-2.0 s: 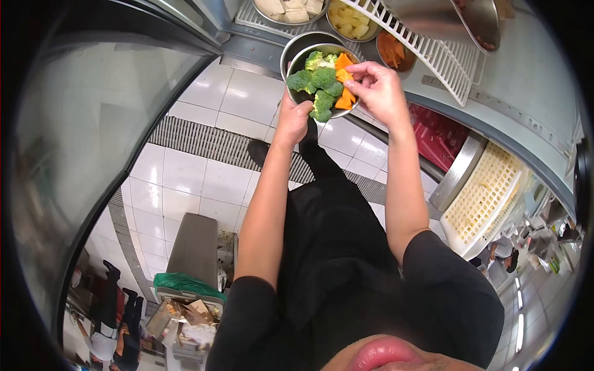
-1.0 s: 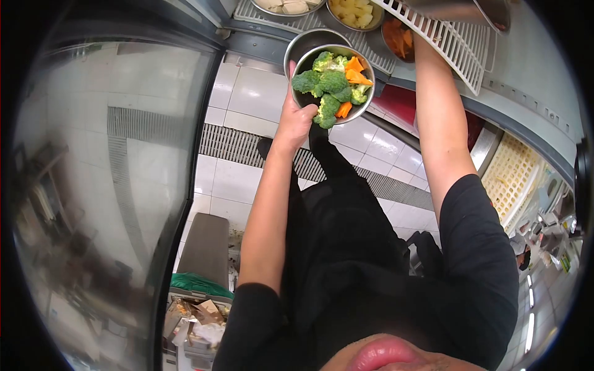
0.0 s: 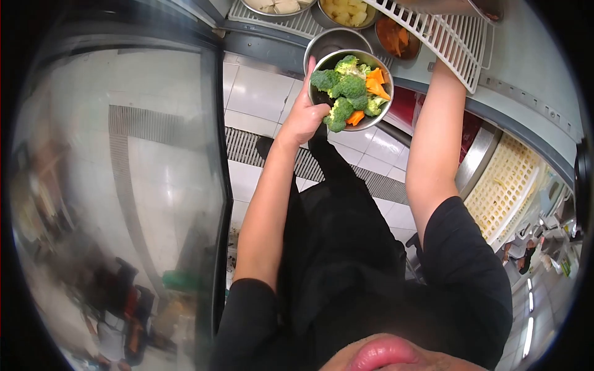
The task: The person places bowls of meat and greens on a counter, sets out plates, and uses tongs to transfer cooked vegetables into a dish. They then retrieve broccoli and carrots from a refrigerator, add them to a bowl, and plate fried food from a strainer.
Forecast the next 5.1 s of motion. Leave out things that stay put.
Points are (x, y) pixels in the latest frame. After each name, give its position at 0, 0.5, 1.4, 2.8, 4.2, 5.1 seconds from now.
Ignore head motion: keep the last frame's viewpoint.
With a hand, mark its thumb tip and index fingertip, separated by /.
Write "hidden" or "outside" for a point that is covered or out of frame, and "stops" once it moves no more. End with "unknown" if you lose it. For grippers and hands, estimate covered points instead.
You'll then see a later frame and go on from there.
small steel tofu bowl: (338, 54) (339, 51) (331, 48) (338, 56) (324, 55) (324, 54)
white tofu pieces: hidden (376, 41) (324, 58) hidden hidden hidden
steel bowl of carrot slices: (397, 37) hidden hidden (397, 35) (420, 39) (420, 39)
left hand: (330, 108)/(315, 60) (328, 103)/(313, 55) (327, 105)/(308, 55) (329, 106)/(315, 63) (334, 110)/(301, 69) (332, 110)/(300, 67)
right hand: outside (361, 22)/(353, 11) (365, 12)/(371, 8) (398, 21)/(407, 17) (326, 8)/outside outside

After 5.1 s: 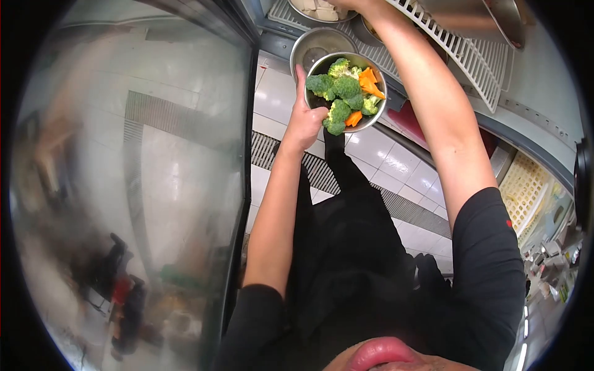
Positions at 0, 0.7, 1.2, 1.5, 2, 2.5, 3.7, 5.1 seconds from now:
steel bowl of broccoli and carrots: (345, 92) (345, 91) (350, 89) (353, 87) (340, 81) (364, 56) (382, 125) (442, 193)
small steel tofu bowl: (323, 55) (323, 56) (340, 47) (351, 42) (363, 62) (384, 63) (380, 150) (441, 208)
white tofu pieces: hidden (322, 57) (345, 46) (361, 40) (370, 56) (395, 66) (383, 162) hidden

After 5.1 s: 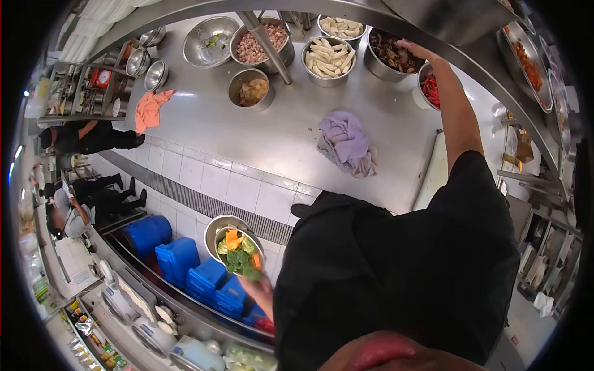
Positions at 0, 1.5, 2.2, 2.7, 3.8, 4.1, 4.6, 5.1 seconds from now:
steel bowl of broccoli and carrots: (239, 253) (229, 256) (164, 270) (138, 271) (84, 228) (77, 209) (70, 183) (69, 177)
small steel tofu bowl: (228, 237) (200, 266) (146, 281) (123, 277) (74, 227) (69, 206) (73, 164) (78, 139)
white tofu pieces: hidden (199, 256) (148, 272) (126, 272) (77, 224) (73, 203) (77, 164) (82, 138)
handful of dark mushrooms: (401, 50) (369, 66) hidden hidden (81, 230) (74, 211) (68, 184) (67, 178)
left hand: (242, 263)/(236, 252) (235, 272)/(221, 260) (170, 282)/(161, 272) (142, 281)/(138, 276) (85, 233)/(84, 227) (77, 215)/(77, 209) (71, 189)/(71, 184) (69, 182)/(69, 180)
right hand: (400, 46)/(405, 39) (358, 66)/(358, 59) (155, 291)/(149, 293) (129, 286)/(123, 285) (73, 217)/(73, 214) (77, 199)/(79, 197) (77, 160)/(78, 156) (81, 139)/(83, 135)

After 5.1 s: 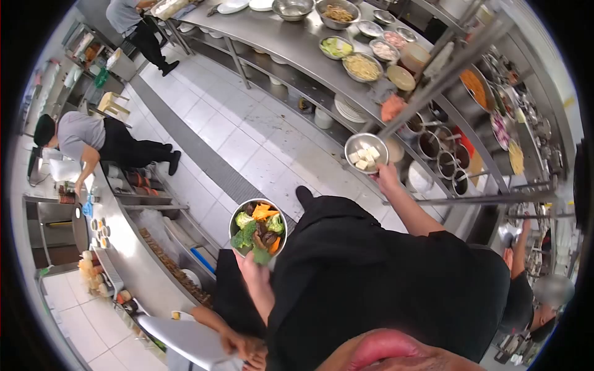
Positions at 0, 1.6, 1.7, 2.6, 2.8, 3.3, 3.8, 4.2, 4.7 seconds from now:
steel bowl of broccoli and carrots: (258, 229) (254, 31) (258, 27) (266, 20) stops
small steel tofu bowl: (366, 153) (335, 29) (350, 35) (355, 25) stops
white tofu pieces: (365, 157) (337, 34) (352, 40) (345, 19) (345, 19) hidden hidden hidden hidden
handful of dark mushrooms: (264, 236) (253, 32) (258, 28) (264, 21) stops
round white plate: (264, 3) (264, 3) (264, 3) outside outside stops
perforated steel strainer for fried food: (338, 11) (338, 11) (338, 11) (338, 5) (345, 13) (326, 10) (325, 15) (324, 3) outside
batch of golden fried food: (338, 14) (338, 14) (338, 14) (339, 8) (346, 15) (327, 15) (326, 22) (327, 10) outside
left hand: (255, 245)/(240, 230) (245, 33)/(249, 29) (251, 28)/(255, 25) (257, 3)/(254, 0) (262, 1)/outside outside outside outside outside
right hand: (375, 163)/(379, 158) (331, 34)/(340, 38) (345, 36)/(350, 36) (335, 10)/(335, 15) (342, 18)/(344, 20) (325, 17)/(328, 21) (324, 25)/(328, 29) (324, 16)/(328, 17) outside

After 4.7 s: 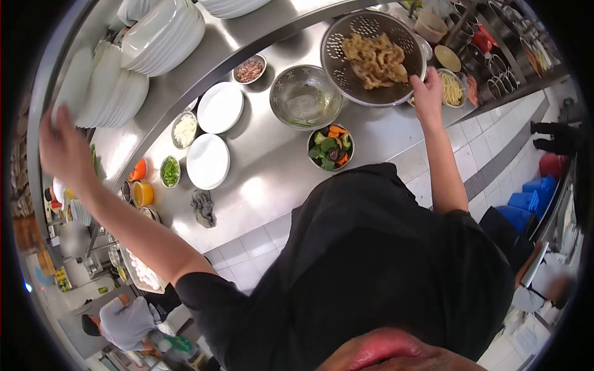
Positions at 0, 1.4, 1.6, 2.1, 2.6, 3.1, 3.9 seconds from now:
perforated steel strainer for fried food: (373, 58) (249, 140) (241, 150) (288, 93) (368, 58) (373, 73) (374, 72)
square white dish: (72, 85) (272, 174) stops
batch of golden fried food: (374, 60) (254, 174) (260, 178) (269, 174) (271, 175) (260, 177) (262, 179)
left hand: (61, 106)/(54, 108) (284, 182)/(241, 175) (288, 184)/(242, 173) (289, 190)/(259, 177) (260, 171)/(261, 164) (241, 180)/(241, 178) (262, 182)/(257, 181)
right hand: (411, 72)/(414, 68) (272, 136)/(274, 134) (267, 145)/(270, 143) (316, 99)/(319, 90) (383, 73)/(388, 70) (384, 92)/(392, 88) (270, 171)/(271, 168)

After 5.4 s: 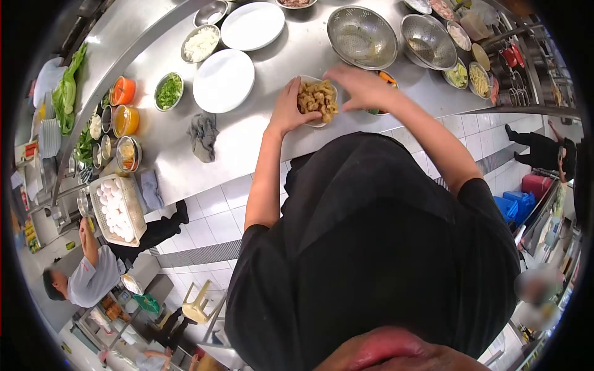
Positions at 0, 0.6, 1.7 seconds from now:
square white dish: (314, 101) (310, 99) (366, 97)
batch of golden fried food: (316, 99) (310, 97) (377, 100)
left hand: (319, 112)/(298, 75) (300, 109)/(276, 78) (352, 111)/(355, 83)
right hand: (343, 99)/(330, 70) (331, 103)/(333, 78) (395, 111)/(395, 97)

